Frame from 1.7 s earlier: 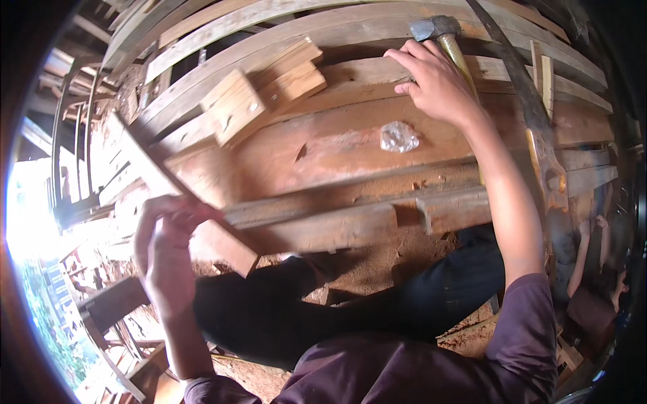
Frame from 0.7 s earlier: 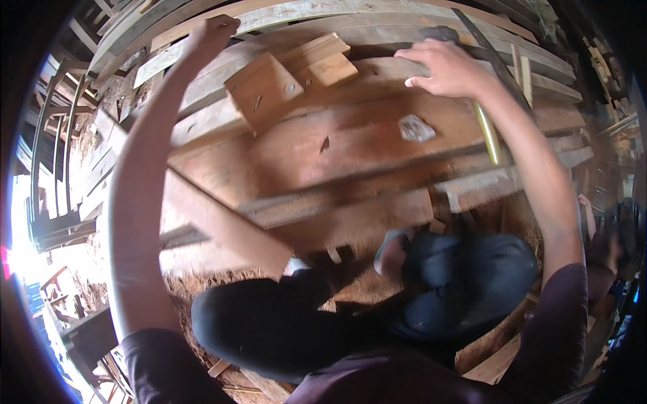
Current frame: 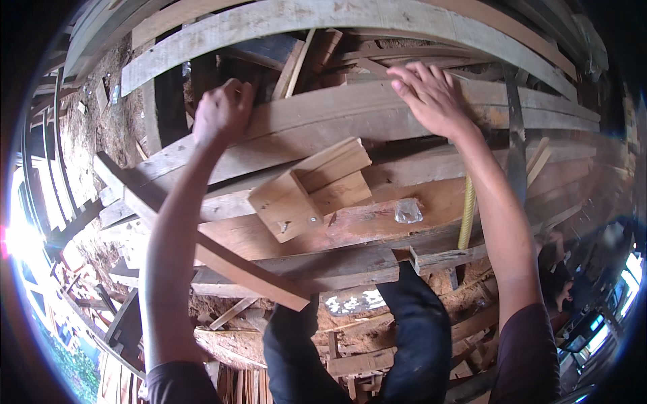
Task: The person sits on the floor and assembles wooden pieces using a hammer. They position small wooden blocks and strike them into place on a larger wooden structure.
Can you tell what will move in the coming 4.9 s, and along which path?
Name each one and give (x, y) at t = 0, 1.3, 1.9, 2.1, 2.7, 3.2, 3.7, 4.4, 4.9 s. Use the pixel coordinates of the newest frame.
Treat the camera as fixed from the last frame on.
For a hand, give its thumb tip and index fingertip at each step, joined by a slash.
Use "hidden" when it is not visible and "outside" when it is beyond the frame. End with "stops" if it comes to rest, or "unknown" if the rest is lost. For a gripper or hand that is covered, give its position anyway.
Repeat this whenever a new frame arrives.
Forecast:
brown scrap board: hidden (413, 58) (377, 84) (375, 87) (368, 52) (355, 42) stops
left hand: (250, 89)/(241, 93) (239, 113)/(238, 116) (238, 119)/(235, 125) (238, 121)/(237, 121) (238, 128)/(236, 125) (234, 129)/(232, 129) (235, 132)/(233, 130) (239, 134)/(235, 126) (233, 131)/(232, 127)
right hand: (396, 83)/(392, 70) (394, 139)/(393, 105) (359, 95)/(341, 87) (365, 101)/(346, 97) (368, 79)/(358, 69) (345, 79)/(340, 78) (325, 110)/(319, 99) (318, 114)/(314, 102) (401, 91)/(398, 87)

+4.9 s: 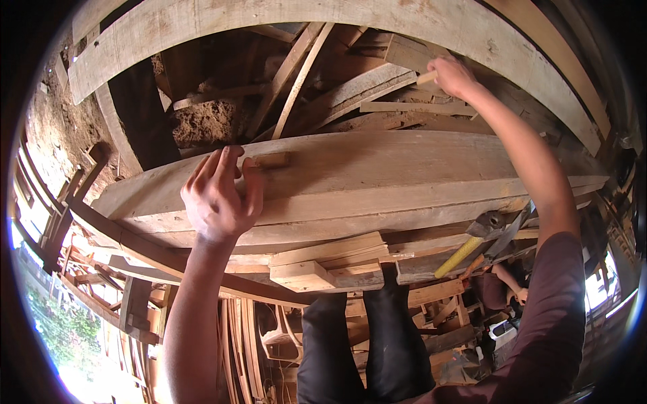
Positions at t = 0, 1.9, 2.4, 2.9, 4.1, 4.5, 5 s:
grey weathered scrap plank: (364, 89) hidden hidden hidden (352, 94) (344, 68) (351, 64)
left hand: (242, 160)/(240, 154) (177, 99)/(173, 85) (144, 91)/(147, 76) (169, 110)/(171, 104) (251, 159)/(241, 150) stops

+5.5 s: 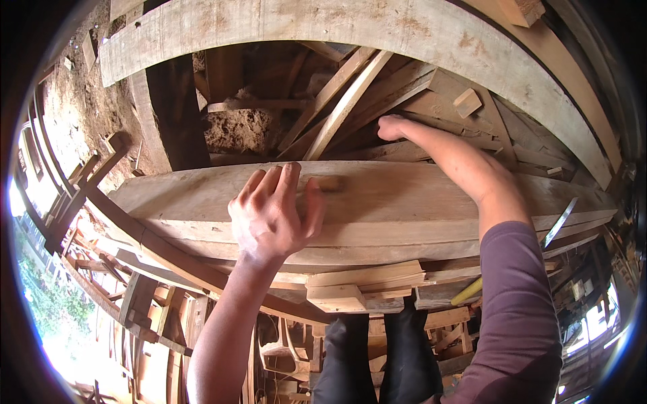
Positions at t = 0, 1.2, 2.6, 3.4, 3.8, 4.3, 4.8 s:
short wooden strip: hidden hidden (541, 269) (541, 269) (541, 269) (550, 245) (556, 224)
small metal nail: hidden hidden (415, 272) (428, 326) (410, 322) (373, 326) (350, 321)
left hand: (303, 183)/(295, 168) (293, 167)/(289, 166) (267, 65)/(283, 39) (404, 312)/(415, 313) (400, 315)/(406, 321) (370, 324)/(370, 327) (349, 322)/(348, 317)
right hand: (384, 132)/(382, 131) (452, 118)/(449, 114) (409, 281)/(415, 281) (426, 328)/(432, 322) (410, 325)/(422, 319) (565, 227)/(589, 226) (562, 219)/(580, 215)

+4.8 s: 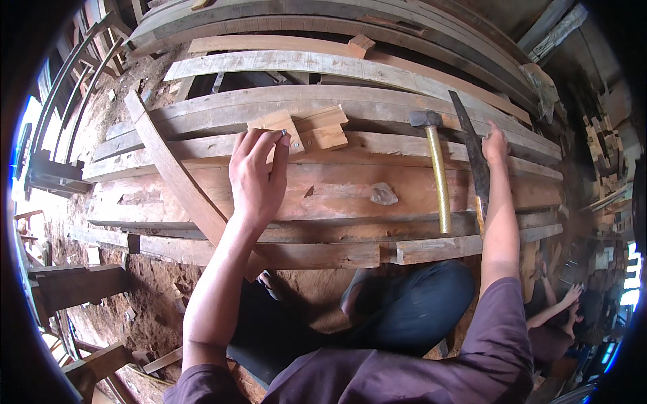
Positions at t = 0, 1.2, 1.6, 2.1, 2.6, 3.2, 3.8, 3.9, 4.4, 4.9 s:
nailed wooden block assembly: (300, 131) (302, 132) (299, 135) (303, 145) (296, 163) (298, 155) (299, 158) (298, 158) (304, 158) (304, 134)
short wooden strip: (489, 151) (346, 132) (352, 127) (352, 125) (349, 138) (382, 128) (384, 133) stops
small metal nail: (284, 132) hidden hidden (291, 111) (296, 109) hidden hidden hidden hidden hidden
left hand: (283, 139)/(282, 137) (274, 119)/(271, 117) (276, 119)/(274, 117) (284, 117)/(285, 114) (293, 117)/(290, 119) (263, 121)/(260, 126) (263, 150)/(264, 155) (268, 155)/(264, 156) (266, 143)/(261, 147) (262, 92)/(256, 98)
right hand: (482, 136)/(490, 120) (400, 118)/(400, 103) (402, 122)/(402, 108) (389, 130)/(392, 116) (389, 130)/(390, 116) (401, 138)/(409, 123) (328, 165)/(345, 157) (329, 163)/(345, 156) (331, 154)/(354, 125) (333, 140)/(345, 97)

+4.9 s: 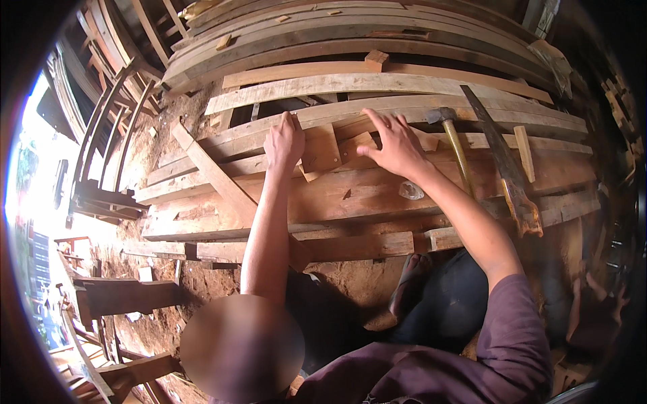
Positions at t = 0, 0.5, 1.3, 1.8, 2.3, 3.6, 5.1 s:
left hand: (295, 115)/(291, 121) (290, 121)/(287, 128) (282, 112)/(292, 117) (277, 119)/(281, 128) (284, 109)/(284, 109) (283, 125)/(286, 129) (313, 120)/(311, 122)
right hand: (362, 148)/(366, 109) (357, 156)/(346, 127) (337, 164)/(327, 113) (338, 166)/(327, 111) (408, 141)/(411, 107) (353, 142)/(349, 108) (460, 178)/(469, 144)

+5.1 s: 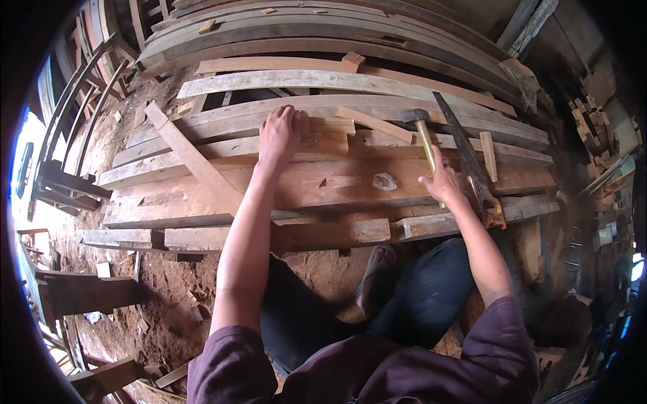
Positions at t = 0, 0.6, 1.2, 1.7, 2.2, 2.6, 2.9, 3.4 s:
hammer with yellow handle: (428, 149) (361, 128) (309, 112) (313, 124) (320, 114) (314, 151) (316, 139) (420, 111)
small metal nail: hidden (161, 148) (165, 146) (177, 134) (190, 127) (190, 126) (191, 128) hidden
left hand: (295, 108)/(291, 110) (161, 152)/(175, 146) (163, 148)/(173, 148) (177, 138)/(186, 137) (190, 133)/(197, 136) (191, 132)/(199, 135) (191, 132)/(196, 134) (247, 125)/(249, 129)
right hand: (427, 175)/(438, 144) (378, 159)/(375, 126) (335, 131)/(333, 97) (335, 134)/(332, 110) (345, 132)/(343, 100) (337, 172)/(332, 140) (338, 160)/(336, 128) (422, 132)/(428, 106)

